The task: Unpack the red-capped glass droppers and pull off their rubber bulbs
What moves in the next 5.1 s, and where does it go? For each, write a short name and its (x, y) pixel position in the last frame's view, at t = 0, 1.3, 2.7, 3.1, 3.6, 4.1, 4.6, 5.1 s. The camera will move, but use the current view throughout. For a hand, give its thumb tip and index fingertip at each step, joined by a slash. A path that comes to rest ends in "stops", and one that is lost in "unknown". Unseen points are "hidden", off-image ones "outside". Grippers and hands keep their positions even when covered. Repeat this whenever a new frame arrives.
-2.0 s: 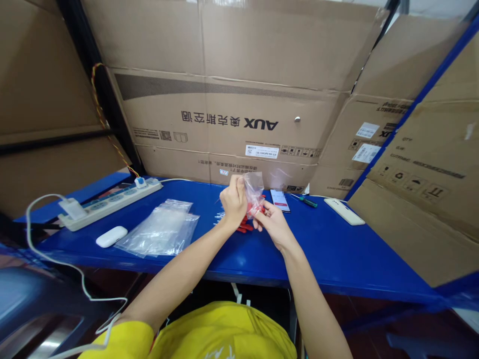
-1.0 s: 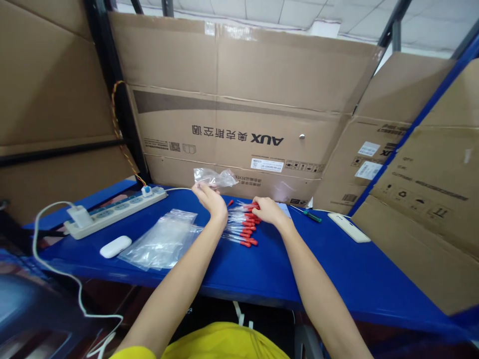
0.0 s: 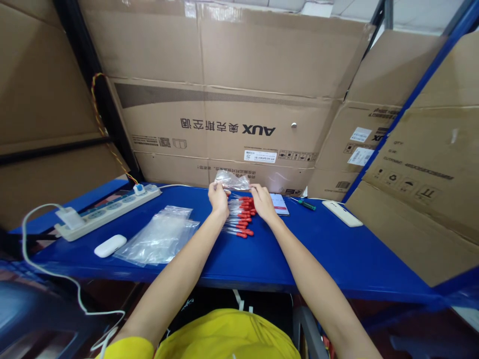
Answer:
clear plastic zip bag: (233, 182) (242, 186) (245, 198) (247, 202) (244, 207) stops
left hand: (221, 182)/(222, 183) (228, 176)/(229, 177) (232, 187)/(234, 185) (251, 188)/(251, 190) (249, 187)/(249, 191) (249, 187)/(247, 192) (249, 185)/(247, 192) (248, 183)/(246, 191)
right hand: (252, 189)/(248, 188) (263, 181)/(262, 181) (256, 187)/(255, 186) (252, 188)/(250, 186) (250, 189)/(251, 193) stops

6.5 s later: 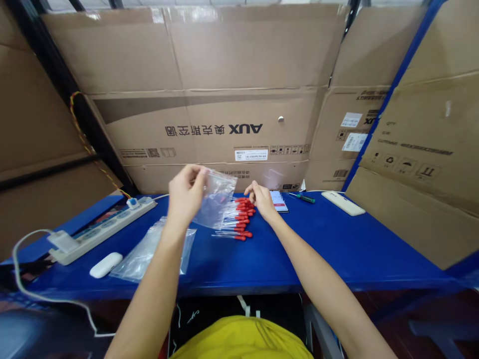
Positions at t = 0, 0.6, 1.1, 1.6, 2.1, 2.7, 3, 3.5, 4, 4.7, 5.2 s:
clear plastic zip bag: (214, 197) (172, 247) (169, 244) (171, 238) (173, 233) (166, 238) stops
red-capped glass dropper: hidden (219, 207) (219, 207) (219, 207) (219, 207) (219, 207) (223, 203) (225, 193) (242, 196) (242, 204) (292, 189)
left hand: (206, 175)/(207, 180) (175, 224)/(168, 211) (190, 241)/(182, 227) (192, 233)/(184, 222) (187, 230)/(176, 219) (203, 194)/(204, 191) (224, 200)/(220, 200) (224, 194)/(225, 193) (243, 199)/(243, 204) (242, 201)/(235, 208) (210, 182)/(209, 197)
right hand: (255, 183)/(245, 198) (250, 187)/(243, 202) (243, 191)/(239, 205) (244, 191)/(239, 199) (283, 182)/(277, 186) (269, 186)/(265, 189) (256, 191)/(252, 193) (252, 193)/(249, 191) (247, 195)/(245, 196) (245, 207)/(243, 209) (287, 191)/(286, 189)

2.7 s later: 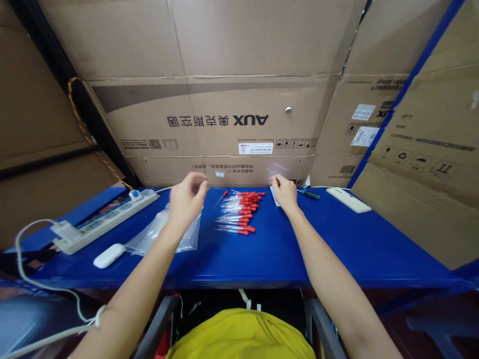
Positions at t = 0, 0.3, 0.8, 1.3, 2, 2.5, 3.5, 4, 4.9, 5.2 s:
red-capped glass dropper: (222, 198) (225, 195) (228, 185) (245, 188) (245, 197) (298, 181) hidden hidden hidden hidden
red-capped glass dropper: hidden hidden hidden hidden hidden (237, 230) (246, 228) (247, 223) (245, 216) (247, 215)
left hand: (205, 185)/(206, 182) (226, 192)/(222, 193) (226, 187)/(228, 185) (246, 191)/(246, 197) (245, 194)/(238, 201) (212, 173)/(211, 189) (245, 237)/(244, 235) (244, 227)/(244, 227) (241, 222)/(241, 228) (239, 220)/(240, 228)
right hand: (273, 179)/(268, 182) (260, 183)/(256, 186) (256, 186)/(252, 184) (250, 188)/(248, 188) (249, 200)/(247, 201) (294, 183)/(292, 182) (259, 218)/(259, 214) (255, 225)/(252, 225) (252, 217)/(253, 216) (259, 211)/(261, 212)

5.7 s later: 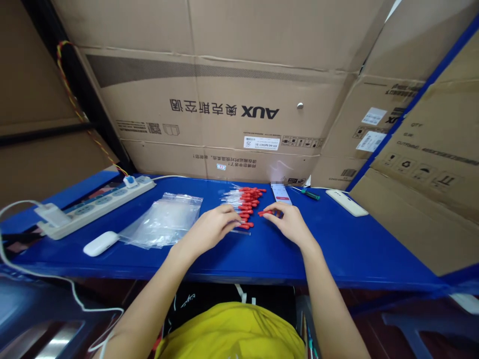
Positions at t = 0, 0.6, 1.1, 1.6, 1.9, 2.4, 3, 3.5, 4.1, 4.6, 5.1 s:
red-capped glass dropper: (243, 225) (243, 225) (242, 226) (243, 219) (245, 215) (247, 213) (249, 214) (278, 197) (263, 219) hidden hidden
left hand: (239, 223)/(241, 225) (239, 235)/(240, 235) (239, 232)/(236, 232) (242, 220)/(242, 218) (241, 219)/(241, 222) (238, 216)/(237, 224) (242, 218)/(238, 227) (226, 210)/(225, 218) (244, 240)/(247, 238) (244, 236)/(242, 235) (241, 221)/(242, 218)
right hand: (263, 213)/(262, 214) (260, 217)/(257, 216) (245, 228)/(244, 228) (247, 221)/(243, 218) (247, 217)/(245, 216) (264, 207)/(264, 210) (249, 220)/(247, 213) (282, 200)/(282, 204) (262, 225)/(260, 222) (256, 223)/(253, 220) (252, 222)/(250, 222)

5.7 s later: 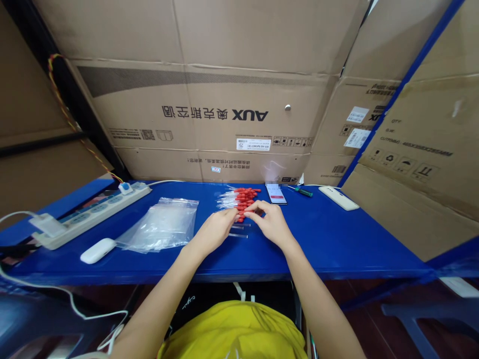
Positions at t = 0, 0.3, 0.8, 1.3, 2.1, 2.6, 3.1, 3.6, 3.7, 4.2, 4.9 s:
red-capped glass dropper: (242, 212) (242, 211) (243, 208) (279, 183) hidden hidden hidden hidden hidden hidden hidden
red-capped glass dropper: hidden hidden hidden (233, 218) (233, 218) (233, 216) (233, 220) (231, 220) (231, 219) (199, 198) (222, 209)
left hand: (238, 218)/(237, 224) (240, 216)/(239, 223) (242, 213)/(240, 222) (225, 205)/(224, 216) (237, 215)/(240, 218) (231, 220)/(222, 230) (228, 222)/(217, 233) (226, 222)/(214, 233) (213, 216)/(204, 227) (208, 200)/(210, 199) (228, 211)/(226, 210)
right hand: (245, 212)/(245, 214) (247, 210)/(248, 212) (251, 205)/(252, 208) (286, 187)/(288, 190) (242, 215)/(235, 209) (237, 221)/(243, 227) (238, 222)/(242, 228) (238, 223)/(243, 230) (250, 217)/(252, 224) (256, 203)/(256, 205) (236, 229)/(237, 230)

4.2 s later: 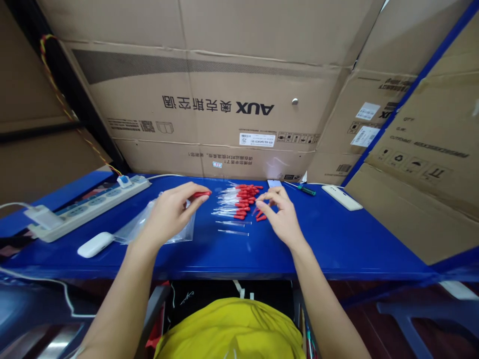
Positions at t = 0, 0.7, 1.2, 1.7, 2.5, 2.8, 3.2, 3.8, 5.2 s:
red-capped glass dropper: (201, 194) (224, 206) (243, 211) (267, 212) hidden hidden hidden hidden hidden
red-capped glass dropper: hidden hidden hidden (237, 218) (235, 218) (235, 220) (236, 221) (236, 214) (236, 205)
left hand: (209, 197)/(211, 196) (229, 208)/(227, 207) (240, 218)/(246, 213) (232, 215)/(234, 218) (229, 216)/(233, 217) (230, 218)/(232, 219) (233, 218)/(233, 221) (235, 215)/(235, 216) (236, 207)/(231, 219)
right hand: (259, 202)/(258, 203) (236, 227)/(238, 228) (242, 214)/(246, 211) (267, 213)/(266, 211) (243, 221)/(239, 218) (243, 221)/(239, 219) (242, 221)/(239, 220) (243, 219)/(238, 216) (237, 213)/(236, 215)

